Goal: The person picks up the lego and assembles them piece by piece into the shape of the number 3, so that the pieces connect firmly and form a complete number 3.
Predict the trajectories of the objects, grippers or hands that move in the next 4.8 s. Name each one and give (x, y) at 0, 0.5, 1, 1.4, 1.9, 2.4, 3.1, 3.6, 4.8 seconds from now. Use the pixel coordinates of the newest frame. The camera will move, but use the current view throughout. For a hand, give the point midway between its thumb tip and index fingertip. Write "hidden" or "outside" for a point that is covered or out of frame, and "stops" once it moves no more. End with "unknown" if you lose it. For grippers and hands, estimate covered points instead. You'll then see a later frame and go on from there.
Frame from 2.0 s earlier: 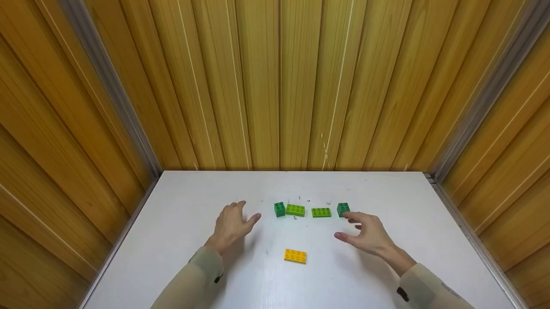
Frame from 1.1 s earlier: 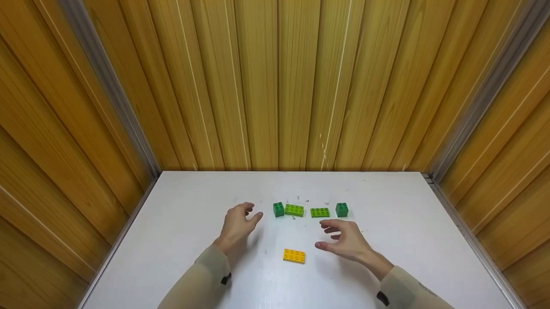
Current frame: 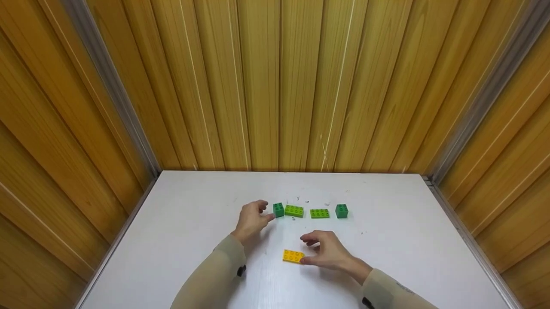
dark green square lego brick: (278, 209) (278, 209) (278, 208) (278, 209) (278, 208) (278, 209) (281, 214) (282, 218) (290, 228)
left hand: (277, 212) (279, 210) (284, 211) (284, 212) (283, 211) (283, 213) (287, 218) (288, 222) (297, 233)

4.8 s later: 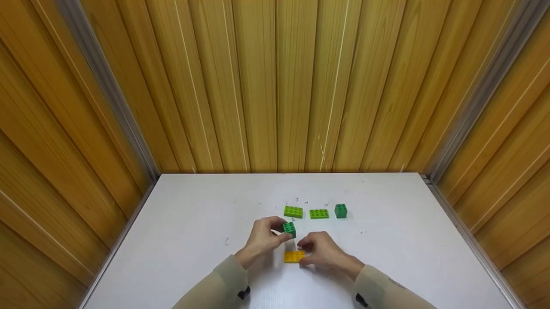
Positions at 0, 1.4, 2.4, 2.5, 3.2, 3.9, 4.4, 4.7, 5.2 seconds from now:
dark green square lego brick: (290, 229) (299, 243) (300, 249) stops
left hand: (296, 234) (306, 250) (308, 256) (308, 257) (307, 258) (307, 258) (307, 258) (306, 255) (301, 243)

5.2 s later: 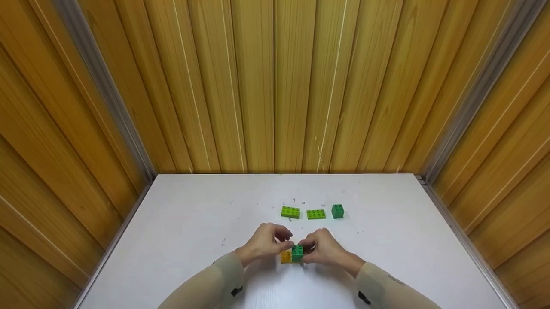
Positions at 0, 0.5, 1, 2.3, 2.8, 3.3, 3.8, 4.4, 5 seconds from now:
left hand: (298, 244) (294, 233) (291, 219) (294, 214) (294, 216) (293, 215) (290, 210) (294, 212) (293, 216)

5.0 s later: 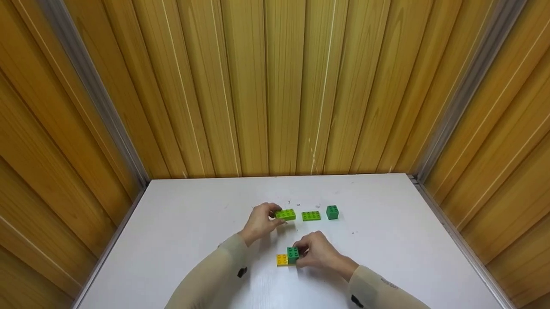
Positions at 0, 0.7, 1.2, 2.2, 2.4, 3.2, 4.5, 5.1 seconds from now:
lime green rectangular lego brick: (285, 215) (287, 218) (287, 222) (291, 233) (290, 236) (290, 245) stops
left hand: (288, 218) (290, 221) (290, 227) (294, 237) (294, 239) (293, 249) (292, 251) (291, 255)
right hand: (298, 261) (298, 259) (299, 255) (303, 237) (303, 238) (301, 248) (301, 252) (300, 253)

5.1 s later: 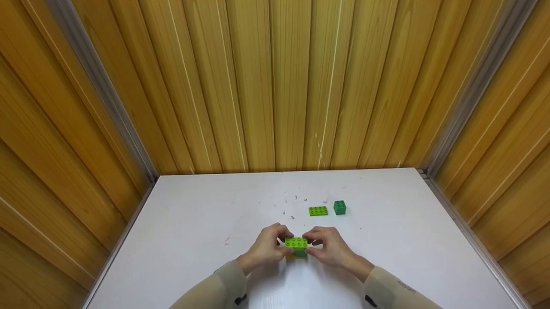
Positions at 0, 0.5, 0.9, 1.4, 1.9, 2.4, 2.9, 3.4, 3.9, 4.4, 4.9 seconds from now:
right hand: (307, 247) (307, 246) (307, 246) (312, 243) (322, 231) (334, 220) (338, 214) (345, 209) stops

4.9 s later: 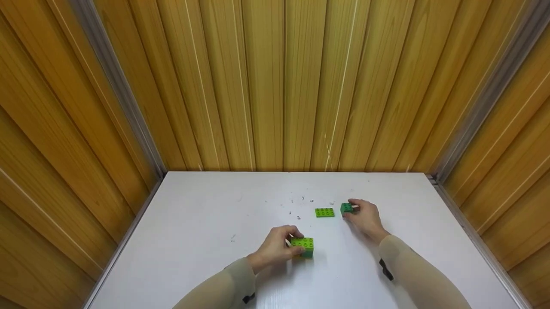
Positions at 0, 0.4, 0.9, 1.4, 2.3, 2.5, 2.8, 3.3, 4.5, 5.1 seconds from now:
dark green square lego brick: (346, 209) (346, 208) (345, 208) (345, 207) (340, 203) (339, 202) (336, 203) (328, 204) (321, 214) (315, 221)
left hand: (309, 249) (309, 249) (309, 248) (309, 248) (309, 248) (309, 247) (309, 247) (309, 247) (307, 241) (309, 235)
right hand: (351, 211) (351, 210) (351, 211) (350, 209) (345, 206) (343, 206) (341, 206) (333, 207) (325, 217) (319, 223)

